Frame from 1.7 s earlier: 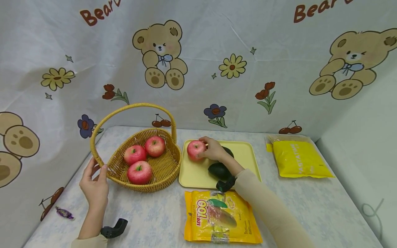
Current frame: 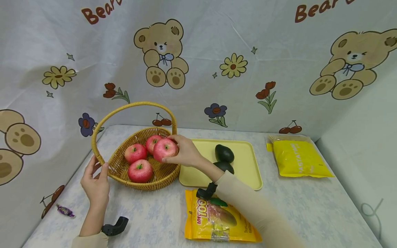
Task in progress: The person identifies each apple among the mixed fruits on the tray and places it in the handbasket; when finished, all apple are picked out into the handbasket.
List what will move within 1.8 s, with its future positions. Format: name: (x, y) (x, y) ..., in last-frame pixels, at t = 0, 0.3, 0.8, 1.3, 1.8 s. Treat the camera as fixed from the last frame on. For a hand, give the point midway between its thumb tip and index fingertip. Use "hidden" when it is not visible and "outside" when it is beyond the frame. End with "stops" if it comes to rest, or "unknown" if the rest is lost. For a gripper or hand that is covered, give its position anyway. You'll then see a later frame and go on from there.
red apple: (166, 150) (163, 155) (161, 158) stops
right hand: (167, 149) (164, 153) (162, 157) stops

